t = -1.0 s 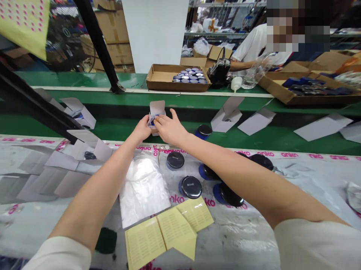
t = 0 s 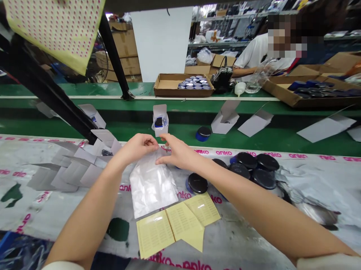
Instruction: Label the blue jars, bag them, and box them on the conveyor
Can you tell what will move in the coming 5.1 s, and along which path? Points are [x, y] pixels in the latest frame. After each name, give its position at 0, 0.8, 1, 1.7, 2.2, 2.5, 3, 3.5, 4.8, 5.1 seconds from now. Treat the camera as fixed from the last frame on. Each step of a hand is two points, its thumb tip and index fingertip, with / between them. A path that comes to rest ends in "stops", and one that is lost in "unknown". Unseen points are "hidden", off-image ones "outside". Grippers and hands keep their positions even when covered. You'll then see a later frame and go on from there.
blue jar with black lid: [182, 160] [182, 160] [182, 160] [179, 157] [183, 150] [182, 153] [177, 146] [175, 160] hidden hidden
blue jar with black lid: [203, 134] [203, 134] [203, 134] [203, 134] [203, 134] [203, 134] [203, 134] [203, 134] [203, 134] [186, 131]
clear plastic bag: [152, 159] [157, 150] [152, 142] [173, 143] [174, 145] [176, 141] [172, 144] [174, 157] hidden hidden
left hand: [159, 148]/[158, 149] [163, 140]/[153, 143] [147, 125]/[141, 131] [171, 136]/[170, 138] [170, 150]/[172, 150] [171, 151]/[176, 149] [169, 148]/[171, 148] [182, 150]/[179, 152] [194, 129]/[196, 116] [181, 139]/[183, 127]
right hand: [158, 158]/[156, 137] [159, 141]/[166, 145] [173, 154]/[172, 145] [179, 160]/[182, 130] [180, 142]/[180, 139] [172, 152]/[184, 144] [176, 149]/[182, 149] [169, 170]/[169, 154] [197, 127]/[196, 119] [196, 129]/[196, 117]

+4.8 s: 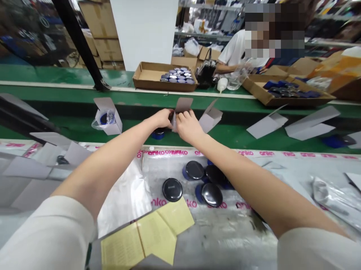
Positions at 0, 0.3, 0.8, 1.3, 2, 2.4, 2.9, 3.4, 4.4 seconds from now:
blue jar with black lid: [159, 133] [157, 135] [150, 168] [155, 163] stops
yellow label sheet: [157, 236] [157, 236] [157, 236] [160, 242] [160, 244] [161, 245] [161, 243] [162, 243] [159, 235]
left hand: [173, 128]/[176, 114] [159, 139]/[162, 125] [154, 179]/[156, 154] [160, 224]/[163, 229] [161, 226]/[160, 233] [160, 227]/[160, 233] [162, 230]/[166, 228] [162, 233]/[164, 216] [150, 188]/[145, 174]
right hand: [176, 126]/[176, 118] [175, 128]/[176, 115] [165, 219]/[169, 218] [169, 235]/[164, 232] [168, 237]/[164, 238] [169, 237]/[166, 242] [171, 231]/[174, 236] [163, 226]/[164, 232] [191, 202]/[192, 207]

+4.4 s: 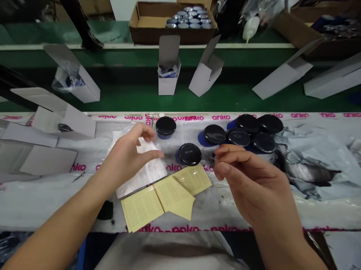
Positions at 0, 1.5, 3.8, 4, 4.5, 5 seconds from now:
blue jar with black lid: [166, 127] [166, 132] [180, 130] [180, 133] [152, 127] [175, 131]
clear plastic bag: hidden hidden [136, 120] [120, 113] [128, 101] [143, 111]
left hand: [165, 152]/[158, 139] [170, 139]/[171, 120] [124, 111]/[119, 117] [106, 100]/[107, 106] [119, 102]/[119, 103] [143, 116]/[127, 122]
right hand: [217, 162]/[220, 166] [174, 134]/[173, 140] [169, 148]/[174, 116] [175, 141]/[173, 121] [137, 125]/[134, 107] [161, 127]/[158, 95]

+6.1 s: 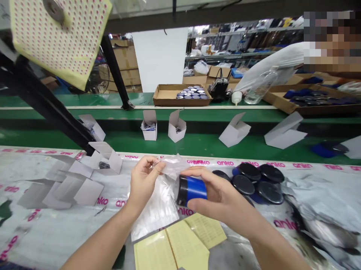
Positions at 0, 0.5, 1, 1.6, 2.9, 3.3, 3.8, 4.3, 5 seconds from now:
blue jar with black lid: [192, 191] [194, 186] [191, 182] [190, 178] [176, 165] [174, 164] [168, 162] [172, 160] [163, 122]
clear plastic bag: [174, 167] [187, 164] [185, 161] [186, 172] [175, 163] [172, 162] [167, 159] [170, 158] [160, 123]
small white open box: [177, 128] [177, 128] [177, 128] [177, 128] [177, 128] [177, 128] [177, 128] [177, 128] [152, 124]
left hand: [165, 162]/[160, 165] [174, 179]/[182, 177] [177, 175]/[178, 175] [179, 183]/[181, 178] [167, 155]/[169, 159] [164, 149]/[164, 152] [164, 144]/[163, 146] [173, 164]/[170, 154] [160, 136]/[144, 122]
right hand: [187, 202]/[183, 172] [192, 178]/[191, 178] [190, 179]/[194, 172] [192, 163]/[193, 171] [183, 154]/[179, 152] [176, 178]/[171, 161] [173, 175]/[163, 156] [172, 152]/[174, 152] [158, 128]/[159, 119]

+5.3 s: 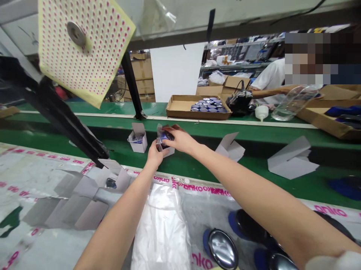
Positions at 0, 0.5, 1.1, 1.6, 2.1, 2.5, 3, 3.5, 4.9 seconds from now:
blue jar with black lid: [166, 137] [162, 141] [164, 141] [158, 148] stops
clear plastic bag: [164, 137] [161, 140] [160, 143] [158, 147] stops
clear plastic bag: hidden hidden hidden [167, 209] [169, 200] [167, 197] [184, 177] [179, 188] [209, 197]
small white open box: [166, 144] [163, 140] [164, 140] [158, 149] stops
left hand: [170, 150]/[163, 140] [167, 149]/[161, 139] [167, 154]/[155, 136] [174, 195]/[169, 193] [173, 202]/[172, 193] [171, 197]/[161, 198] [166, 214]/[163, 207] [195, 199]/[188, 200] [193, 210]/[190, 208]
right hand: [165, 141]/[160, 131] [163, 147]/[163, 142] [172, 155]/[158, 144] [197, 200]/[190, 180] [185, 188]/[180, 194] [163, 198]/[167, 183] [199, 167]/[202, 171] [189, 199]/[199, 211] [227, 219]/[212, 212]

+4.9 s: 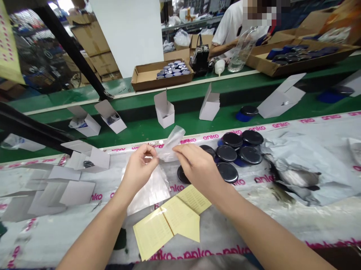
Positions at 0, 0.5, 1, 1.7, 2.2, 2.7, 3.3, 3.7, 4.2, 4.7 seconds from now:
blue jar with black lid: [183, 174] [188, 173] [179, 178] [187, 167] [190, 169] [180, 170] [178, 163] [177, 165] [172, 174] [151, 121]
clear plastic bag: [170, 144] [172, 148] [178, 152] [172, 160] [175, 158] [170, 151] [173, 155] [178, 167] [170, 173] [149, 119]
left hand: [159, 157]/[156, 156] [162, 149]/[159, 148] [174, 151]/[171, 153] [169, 160]/[164, 162] [164, 165]/[171, 159] [166, 164]/[171, 161] [169, 170]/[174, 168] [158, 163]/[170, 155] [150, 145]/[159, 136] [147, 125]/[141, 114]
right hand: [181, 152]/[173, 153] [190, 184]/[188, 163] [181, 191]/[177, 151] [188, 167]/[183, 158] [192, 164]/[188, 159] [180, 171]/[180, 160] [180, 165]/[181, 157] [187, 159]/[183, 157] [177, 182]/[167, 164] [151, 128]/[148, 120]

